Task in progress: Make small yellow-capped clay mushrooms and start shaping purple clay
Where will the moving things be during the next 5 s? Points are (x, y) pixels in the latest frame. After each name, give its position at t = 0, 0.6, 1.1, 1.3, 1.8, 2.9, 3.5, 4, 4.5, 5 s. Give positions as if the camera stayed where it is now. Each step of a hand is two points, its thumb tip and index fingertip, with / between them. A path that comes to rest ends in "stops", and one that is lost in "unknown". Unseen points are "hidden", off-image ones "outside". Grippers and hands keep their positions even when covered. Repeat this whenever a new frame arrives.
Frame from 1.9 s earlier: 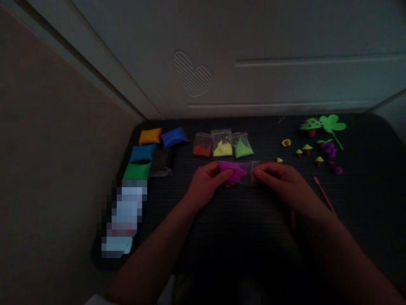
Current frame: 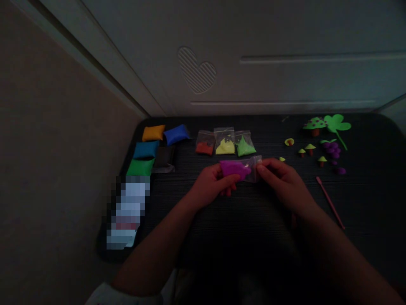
clear zip bag of purple clay: (240, 170) (245, 174) (251, 167) (252, 167) (250, 166) (248, 169) (243, 170) (238, 168) (245, 169) (242, 174)
left hand: (241, 177)/(236, 181) (243, 184)/(240, 184) (241, 177)/(243, 185) (242, 180)/(241, 185) (242, 181)/(239, 180) (241, 181)/(237, 187) (236, 172)/(237, 172) (231, 169)/(232, 163) (247, 194)/(242, 194) (243, 189)/(243, 199)
right hand: (255, 170)/(253, 168) (245, 182)/(242, 173) (253, 172)/(250, 167) (253, 170)/(250, 168) (252, 170)/(250, 170) (251, 172)/(250, 170) (247, 177)/(247, 166) (254, 176)/(256, 179) (245, 191)/(245, 194) (247, 188)/(249, 194)

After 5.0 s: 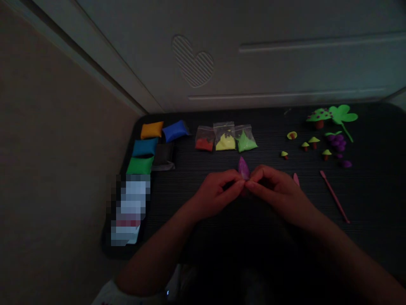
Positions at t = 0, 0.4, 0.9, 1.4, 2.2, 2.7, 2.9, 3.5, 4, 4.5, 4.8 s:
clear zip bag of purple clay: (244, 170) (243, 174) (244, 164) (245, 178) (238, 170) (237, 171) (232, 173) (222, 171) (236, 176) stops
left hand: (244, 185)/(245, 195) (244, 182)/(242, 195) (235, 178)/(231, 186) (254, 207)/(252, 164) (243, 178)/(238, 157) (241, 178)/(240, 161) (242, 177)/(241, 160) (233, 168)/(235, 163) (237, 181)/(236, 176) (233, 178)/(232, 177) (236, 178)/(234, 180)
right hand: (248, 184)/(251, 190) (247, 181)/(251, 188) (250, 178)/(254, 181) (253, 177)/(257, 180) (248, 180)/(249, 167) (246, 187)/(242, 183) (244, 195)/(238, 187) (238, 194)/(234, 182) (245, 189)/(244, 178) (243, 188)/(241, 186) (243, 188)/(240, 189)

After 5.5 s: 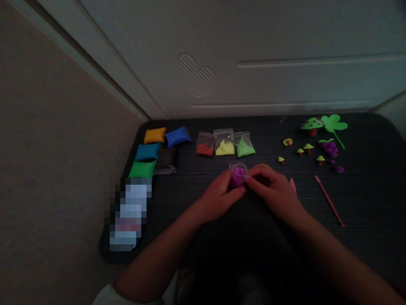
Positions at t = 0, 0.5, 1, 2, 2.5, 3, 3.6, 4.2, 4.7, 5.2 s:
clear zip bag of purple clay: (238, 175) (241, 175) (246, 177) (246, 186) (247, 184) (243, 185) (238, 186) (235, 181) (232, 191) (235, 193)
small piece of purple clay: hidden hidden hidden hidden hidden hidden hidden hidden (244, 184) (254, 186)
left hand: (243, 187)/(244, 180) (247, 187)/(248, 175) (241, 182)/(245, 176) (242, 181)/(241, 182) (242, 180)/(242, 182) (238, 175)/(236, 176) (241, 179)/(243, 184) (236, 189)/(241, 178) (235, 197)/(244, 177) (231, 201)/(245, 174)
right hand: (244, 180)/(243, 179) (241, 186)/(240, 175) (244, 187)/(242, 180) (245, 184)/(252, 187) (246, 181)/(246, 183) (248, 179)/(245, 180) (254, 176)/(247, 164) (252, 179)/(247, 174) (243, 192)/(238, 184) (256, 192)/(255, 189)

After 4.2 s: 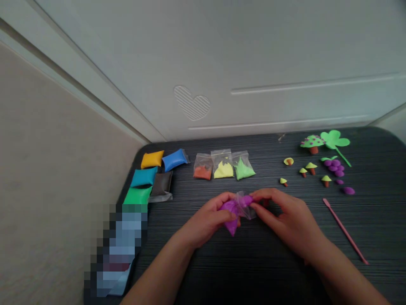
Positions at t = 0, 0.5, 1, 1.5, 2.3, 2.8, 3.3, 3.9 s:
clear zip bag of purple clay: (236, 211) (234, 222) (236, 226) (218, 204) (224, 204) (230, 205) (230, 209) (227, 213)
small piece of purple clay: hidden (245, 212) (257, 218) (305, 206) (248, 217) stops
left hand: (238, 220)/(243, 207) (237, 231)/(246, 205) (233, 237)/(247, 202) (217, 216)/(229, 188) (226, 196)/(233, 191) (242, 217)/(242, 206) (237, 210)/(240, 203) (234, 214)/(236, 211)
right hand: (254, 209)/(249, 202) (246, 223)/(240, 213) (260, 225)/(259, 221) (316, 209)/(302, 191) (255, 212)/(248, 192) (246, 208)/(246, 218) (246, 209)/(243, 208) (243, 216)/(239, 213)

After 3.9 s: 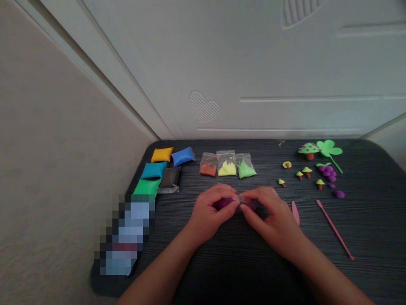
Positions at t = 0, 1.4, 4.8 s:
clear zip bag of purple clay: (231, 202) (206, 185) (187, 180)
small piece of purple clay: (252, 205) (252, 205) (256, 238)
left hand: (237, 203)/(239, 201) (205, 175)/(202, 164) (230, 191)/(250, 170)
right hand: (245, 206)/(241, 203) (252, 193)/(246, 190) (282, 262)/(260, 173)

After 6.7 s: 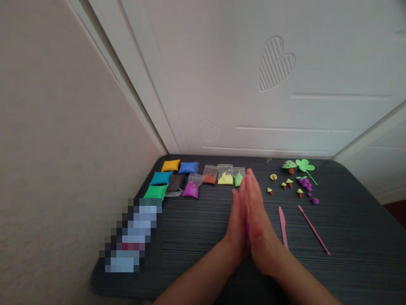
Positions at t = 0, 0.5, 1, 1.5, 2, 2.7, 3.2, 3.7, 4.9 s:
small piece of purple clay: (248, 229) (239, 214) (232, 204) (243, 198) (241, 193) (243, 198) (243, 194) (244, 196) (243, 192)
left hand: (232, 189)/(245, 176) (234, 186)/(250, 177) (228, 182)/(244, 182) (243, 198)/(244, 188) (242, 196)/(238, 180) (241, 194)/(244, 188) (245, 196)/(246, 190) (245, 198)/(247, 194) (243, 195)/(243, 191)
right hand: (253, 220)/(247, 178) (222, 196)/(227, 171) (233, 211)/(233, 201) (243, 205)/(243, 192) (247, 202)/(245, 189) (246, 200)/(243, 192) (248, 200)/(243, 190) (246, 199)/(243, 194) (247, 195)/(244, 192)

